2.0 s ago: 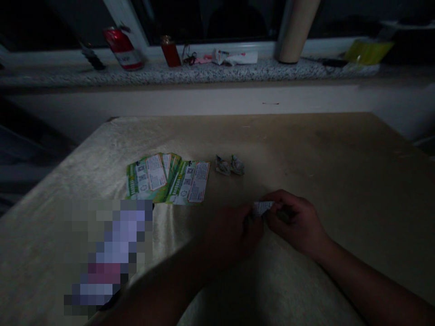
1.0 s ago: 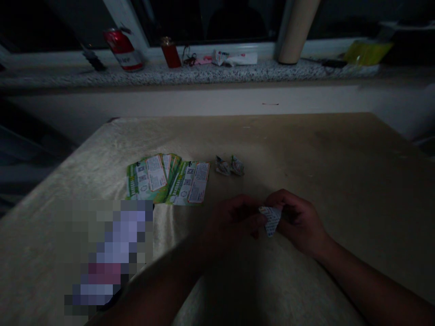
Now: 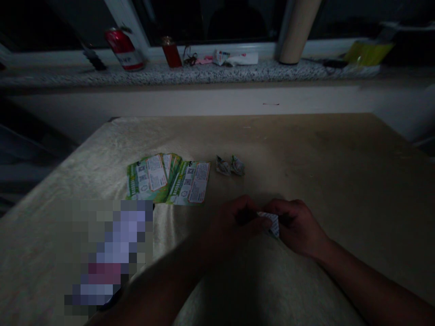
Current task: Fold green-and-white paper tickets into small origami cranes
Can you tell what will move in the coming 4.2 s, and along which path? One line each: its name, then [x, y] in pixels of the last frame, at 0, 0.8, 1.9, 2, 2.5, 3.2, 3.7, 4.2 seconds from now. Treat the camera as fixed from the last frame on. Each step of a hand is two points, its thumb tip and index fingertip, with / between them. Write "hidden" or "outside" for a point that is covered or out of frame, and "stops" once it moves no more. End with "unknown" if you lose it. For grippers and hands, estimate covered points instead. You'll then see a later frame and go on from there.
folded green-and-white paper ticket: [271, 223] [262, 211] [266, 220] [264, 217] [261, 214] [268, 223] [261, 220] [266, 221]
left hand: [271, 222]/[259, 220] [268, 212]/[261, 216] [269, 227]/[265, 210] [267, 225]/[262, 213] [264, 224]/[263, 220] [268, 229]/[262, 238] [262, 231]/[257, 245] [259, 227]/[258, 230]
right hand: [267, 223]/[268, 231] [269, 221]/[271, 228] [272, 219]/[271, 227] [274, 216]/[270, 215] [269, 226]/[270, 223] [275, 227]/[273, 234] [265, 226]/[273, 228] [272, 219]/[272, 213]

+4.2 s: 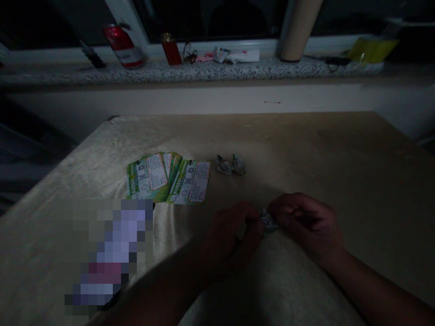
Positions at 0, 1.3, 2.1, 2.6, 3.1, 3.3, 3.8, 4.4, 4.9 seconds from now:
folded green-and-white paper ticket: [268, 221] [263, 225] [267, 232] [269, 236] [271, 226] [271, 223] [272, 219] [266, 223] [267, 229]
left hand: [260, 226]/[260, 230] [268, 229]/[266, 215] [265, 230]/[267, 226] [267, 233]/[269, 222] [270, 222]/[264, 228] [271, 218]/[264, 224] [272, 227]/[260, 246] [266, 214]/[261, 238] [270, 218]/[259, 237]
right hand: [274, 218]/[274, 213] [275, 224]/[272, 225] [276, 228]/[273, 231] [273, 230]/[275, 241] [274, 219]/[282, 235] [274, 216]/[281, 232] [278, 208]/[280, 227] [265, 228]/[273, 244] [271, 236]/[270, 250]

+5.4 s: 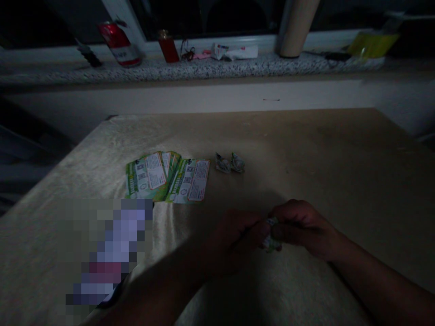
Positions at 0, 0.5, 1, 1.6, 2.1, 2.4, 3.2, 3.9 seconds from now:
folded green-and-white paper ticket: [271, 233] [267, 232] [265, 235] [266, 231] [264, 228] [268, 228] [275, 234] [273, 218]
left hand: [273, 229]/[270, 254] [269, 224]/[259, 248] [268, 214]/[270, 249] [267, 211]/[272, 245] [265, 214]/[262, 239] [268, 224]/[269, 246] [279, 226]/[260, 243] [276, 229]/[264, 243]
right hand: [270, 234]/[277, 246] [266, 233]/[281, 248] [267, 238]/[276, 252] [268, 235]/[277, 257] [266, 230]/[277, 254] [272, 227]/[279, 251] [273, 215]/[282, 237] [273, 204]/[281, 226]

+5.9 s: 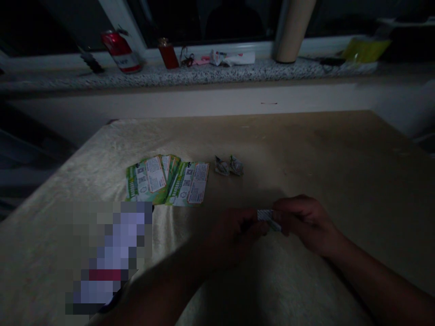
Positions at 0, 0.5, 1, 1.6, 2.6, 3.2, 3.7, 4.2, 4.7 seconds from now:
folded green-and-white paper ticket: [268, 218] [269, 218] [271, 214] [266, 213] [265, 225] [269, 201] [284, 208] [273, 211] [263, 200]
left hand: [274, 226]/[263, 240] [272, 225]/[265, 238] [271, 224]/[267, 231] [258, 211]/[259, 212] [255, 213]/[255, 220] [249, 209]/[252, 211] [282, 242]/[282, 249] [277, 230]/[266, 221] [260, 216]/[255, 213]
right hand: [270, 215]/[284, 235] [268, 212]/[277, 232] [270, 202]/[278, 221] [272, 201]/[270, 212] [269, 211]/[270, 220] [285, 189]/[280, 191] [289, 185]/[286, 190] [278, 197]/[275, 201] [266, 212]/[266, 215]

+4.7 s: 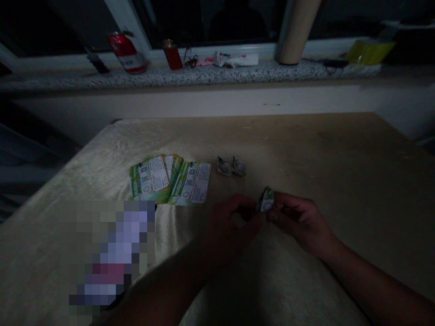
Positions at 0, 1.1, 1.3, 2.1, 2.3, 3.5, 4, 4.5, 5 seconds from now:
folded green-and-white paper ticket: [266, 201] [267, 216] [266, 215] [268, 217] [264, 214] [260, 206] [269, 222] [274, 239] [269, 232]
left hand: [262, 217]/[257, 214] [265, 218]/[267, 222] [265, 218]/[267, 223] [267, 216]/[265, 221] [265, 214]/[262, 219] [262, 207]/[254, 214] [270, 220]/[263, 226] [280, 237]/[268, 244] unknown
right hand: [268, 213]/[269, 216] [269, 212]/[275, 219] [268, 212]/[272, 216] [269, 215]/[274, 237] [263, 226]/[272, 236] [257, 238]/[275, 246] [267, 226]/[272, 237] [276, 226]/[282, 250] [271, 212]/[278, 242]

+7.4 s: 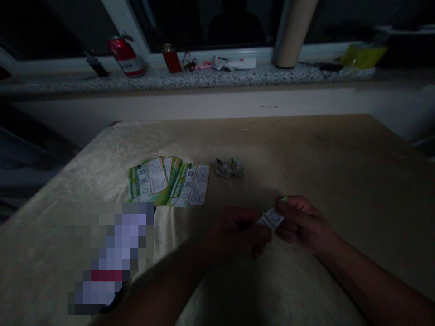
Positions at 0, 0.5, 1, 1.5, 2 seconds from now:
folded green-and-white paper ticket: [272, 218] [269, 214] [260, 210] [268, 211] [261, 214]
left hand: [275, 230]/[263, 244] [269, 224]/[256, 239] [262, 223]/[258, 229] [265, 223]/[265, 235] [258, 219]/[260, 225]
right hand: [277, 204]/[286, 225] [280, 200]/[286, 221] [263, 208]/[268, 218] [267, 212]/[253, 211] [259, 222]/[247, 212]

